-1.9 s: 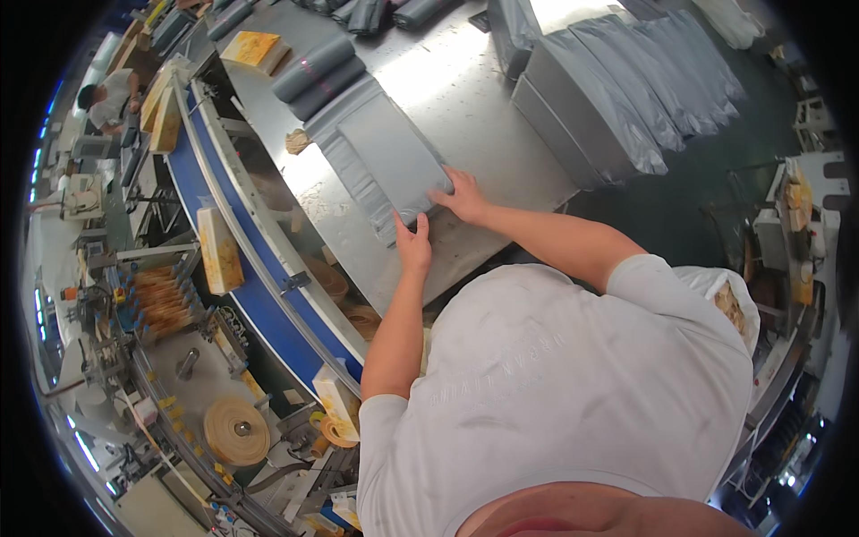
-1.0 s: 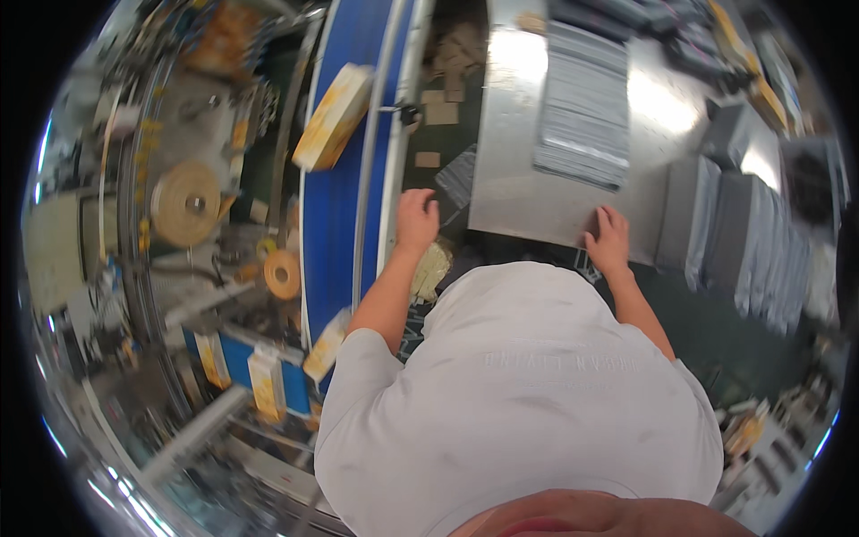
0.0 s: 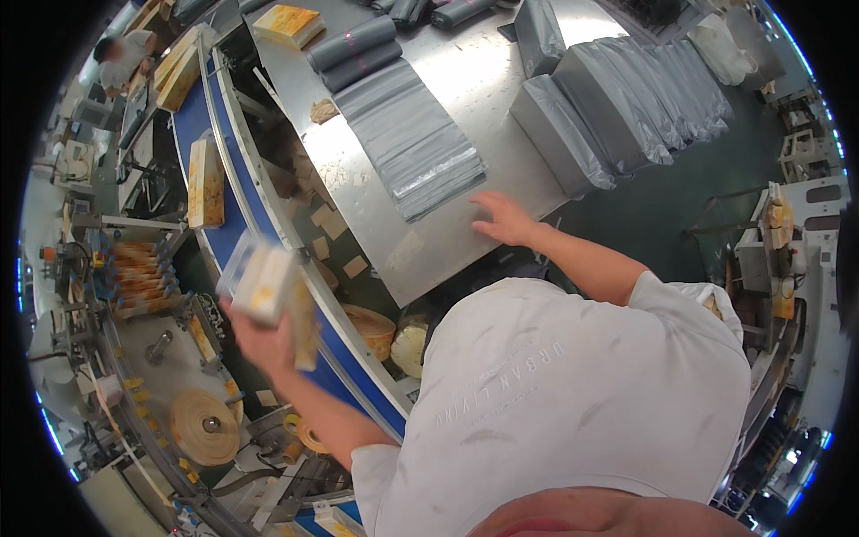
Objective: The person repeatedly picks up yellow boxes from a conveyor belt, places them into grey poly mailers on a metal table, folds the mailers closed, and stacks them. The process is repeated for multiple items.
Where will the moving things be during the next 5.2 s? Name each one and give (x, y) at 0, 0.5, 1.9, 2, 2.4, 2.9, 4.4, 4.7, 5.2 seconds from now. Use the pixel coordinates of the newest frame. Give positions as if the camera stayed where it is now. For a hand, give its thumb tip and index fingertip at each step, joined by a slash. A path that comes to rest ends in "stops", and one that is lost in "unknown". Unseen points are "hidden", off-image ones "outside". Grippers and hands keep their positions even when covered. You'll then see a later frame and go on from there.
grey poly mailer: hidden (404, 122) (445, 189) (441, 191) (426, 160) (431, 167) (433, 174) (432, 163) (428, 156)
yellow floral box: (268, 289) (481, 193) hidden hidden hidden hidden hidden hidden hidden
left hand: (280, 307)/(228, 293) (402, 175)/(372, 170) (441, 276)/(438, 275) (446, 282)/(442, 281) (432, 254)/(431, 254) (447, 258)/(445, 255) (459, 275)/(453, 274) (448, 256)/(452, 242) (429, 248)/(427, 243)
right hand: (478, 227)/(471, 200) (456, 186)/(450, 161) (511, 249)/(513, 248) (510, 254)/(512, 253) (456, 244)/(456, 238) (484, 258)/(485, 251) (563, 260)/(569, 266) (566, 236)/(554, 225) (503, 212)/(500, 210)

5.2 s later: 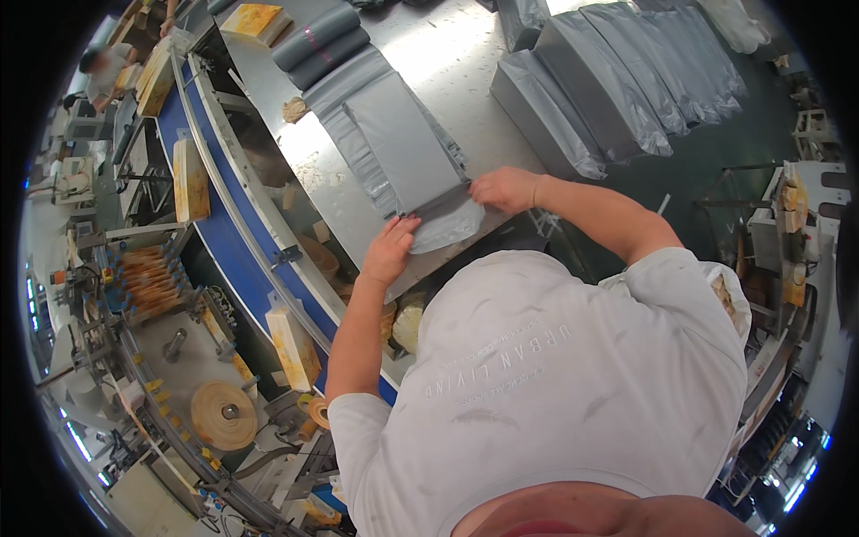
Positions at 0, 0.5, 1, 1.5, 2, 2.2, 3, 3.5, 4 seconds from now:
grey poly mailer: (405, 148) (409, 125) (562, 80) (567, 96) stops
grey poly mailer: hidden hidden hidden hidden hidden hidden (377, 105) (369, 100) (351, 106)
yellow floral box: hidden hidden (333, 390) (333, 390) (251, 324) (249, 313) (423, 200) (432, 185) (428, 162)
left hand: (411, 241)/(409, 237) (405, 184)/(395, 178) (467, 237)/(467, 220) (341, 316)/(330, 312) (288, 331)/(269, 328) (284, 309)/(264, 316) (404, 184)/(376, 170) (395, 171)/(388, 149) (400, 173)/(371, 157)
right hand: (487, 203)/(483, 201) (450, 160)/(457, 144) (593, 141)/(605, 109) (467, 232)/(453, 208) (481, 237)/(465, 217) (487, 245)/(473, 225) (445, 187)/(440, 161) (438, 149)/(412, 121) (426, 144)/(416, 108)

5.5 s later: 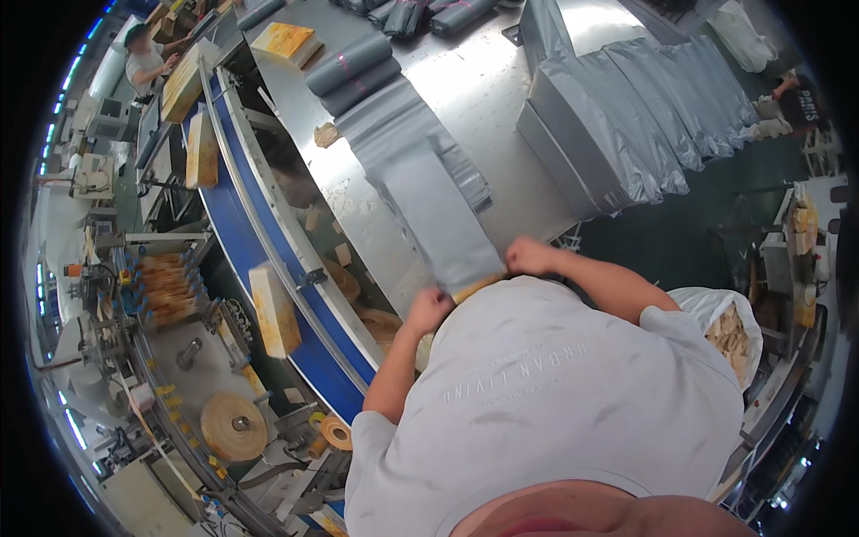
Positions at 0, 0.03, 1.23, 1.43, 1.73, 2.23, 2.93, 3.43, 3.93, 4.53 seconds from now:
grey poly mailer: (440, 217) (429, 205) (427, 191) (429, 188) (422, 190) (426, 201) (420, 196) (418, 172) (417, 171) (541, 165)
yellow floral box: (475, 287) (469, 271) hidden hidden hidden hidden hidden hidden hidden hidden
left hand: (445, 294)/(441, 294) (441, 286)/(436, 288) (452, 283)/(450, 282) (447, 292)/(446, 290) (456, 276)/(447, 280) (443, 294)/(439, 281) (437, 285)/(447, 275) (415, 241)/(416, 250) (450, 234)/(424, 215) (440, 292)/(440, 284)
right hand: (508, 264)/(509, 264) (506, 252)/(506, 253) (538, 259)/(542, 260) (606, 285)/(606, 284) (478, 268)/(484, 261) (577, 268)/(568, 260) (504, 244)/(496, 244) (486, 201)/(485, 205) (458, 201)/(465, 177) (514, 242)/(512, 212)

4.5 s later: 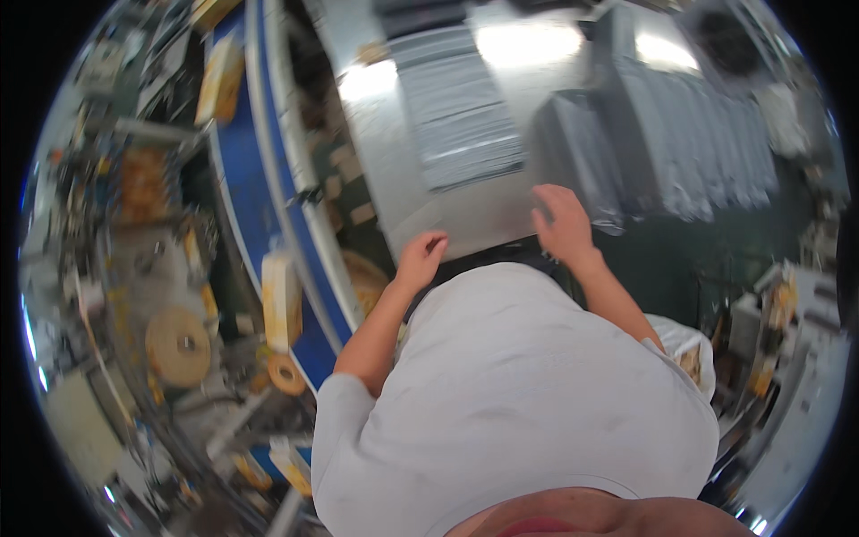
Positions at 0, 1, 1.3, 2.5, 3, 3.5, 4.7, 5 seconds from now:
grey poly mailer: hidden (461, 115) (461, 115) (447, 78) (445, 88) (463, 141) (466, 125) (462, 113)
yellow floral box: (293, 463) (306, 350) (243, 248) (485, 193) (469, 194) hidden hidden hidden
left hand: (444, 244)/(445, 237) (318, 343)/(289, 344) (261, 251)/(221, 244) (454, 136)/(426, 127) (433, 155)/(421, 154) (452, 230)/(440, 231) (446, 222)/(458, 215) (441, 200)/(436, 199)
right hand: (538, 214)/(546, 185) (511, 212)/(519, 174) (512, 210)/(521, 173) (501, 157)/(478, 124) (496, 150)/(495, 150) (524, 223)/(531, 222) (533, 212)/(516, 203) (519, 185)/(512, 181)

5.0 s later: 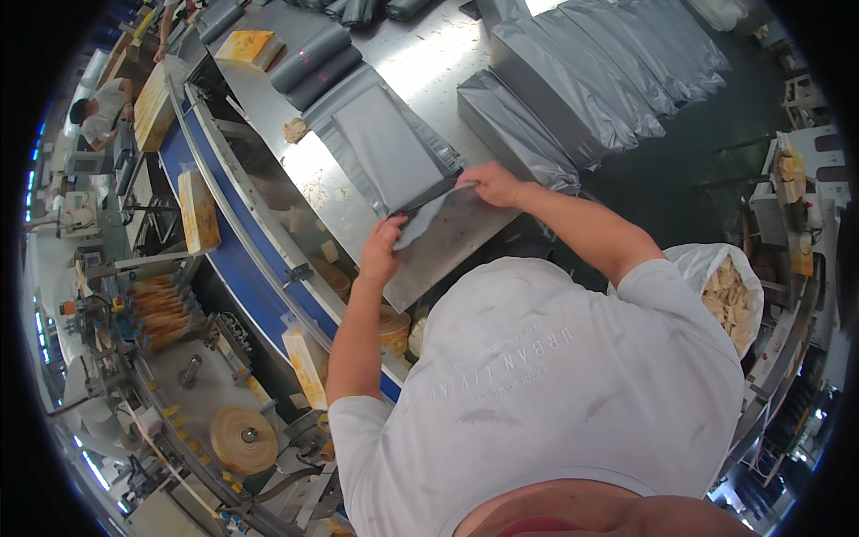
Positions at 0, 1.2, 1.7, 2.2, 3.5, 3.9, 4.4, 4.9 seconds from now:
grey poly mailer: (389, 150) (528, 111) stops
grey poly mailer: hidden hidden hidden (384, 154) (362, 116) (353, 133) (382, 142) (403, 175)
yellow floral box: hidden (341, 411) (314, 369) (263, 304) (426, 215) (435, 216) (437, 233) hidden
left hand: (404, 236)/(398, 236) (433, 264)/(432, 256) (330, 367)/(308, 366) (271, 312)/(252, 318) (402, 185)/(387, 165) (409, 195)/(386, 188) (402, 222)/(395, 218) (419, 255)/(412, 258)
right hand: (468, 190)/(460, 189) (544, 160)/(544, 126) (477, 260)/(469, 250) (463, 231)/(457, 211) (432, 162)/(403, 135) (438, 166)/(418, 146) (462, 197)/(466, 195) (483, 234)/(484, 227)

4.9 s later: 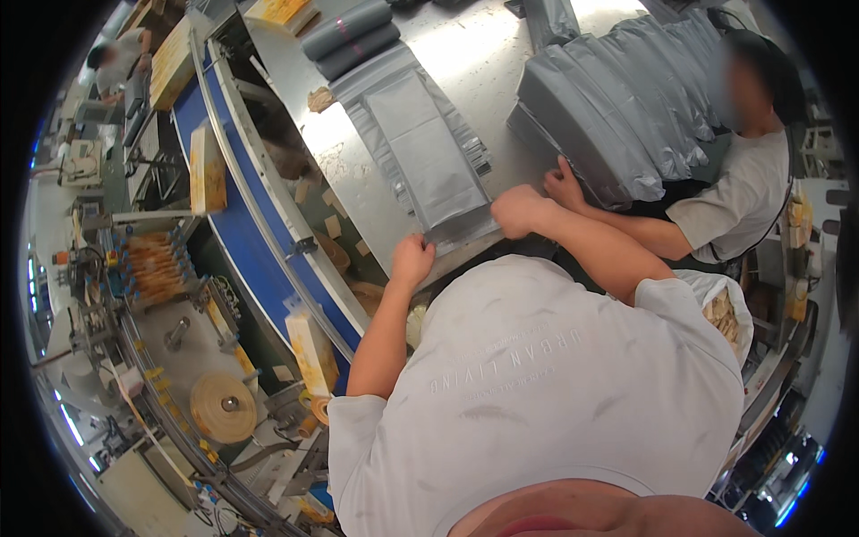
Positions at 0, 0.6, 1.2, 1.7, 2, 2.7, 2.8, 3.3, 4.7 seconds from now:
grey poly mailer: (427, 161) (418, 152) (421, 150) (417, 146) (425, 155) (420, 149) (420, 155) (422, 139) (525, 123)
thin adhesive liner strip: hidden hidden hidden hidden (510, 212) (495, 223) (524, 212) hidden hidden
left hand: (430, 244)/(423, 246) (430, 245)/(430, 243) (442, 239)/(440, 239) (453, 228)/(450, 228) (452, 250)/(449, 251) (440, 227)/(412, 208) (439, 232)/(415, 211) (439, 230)/(447, 223) (504, 225)/(505, 200)
right hand: (499, 231)/(501, 225) (440, 248)/(440, 242) (468, 216)/(469, 215) (462, 226)/(462, 220) (539, 210)/(540, 213) (509, 232)/(514, 231) (555, 233)/(560, 236) (516, 190)/(497, 192) (579, 134)/(572, 122)

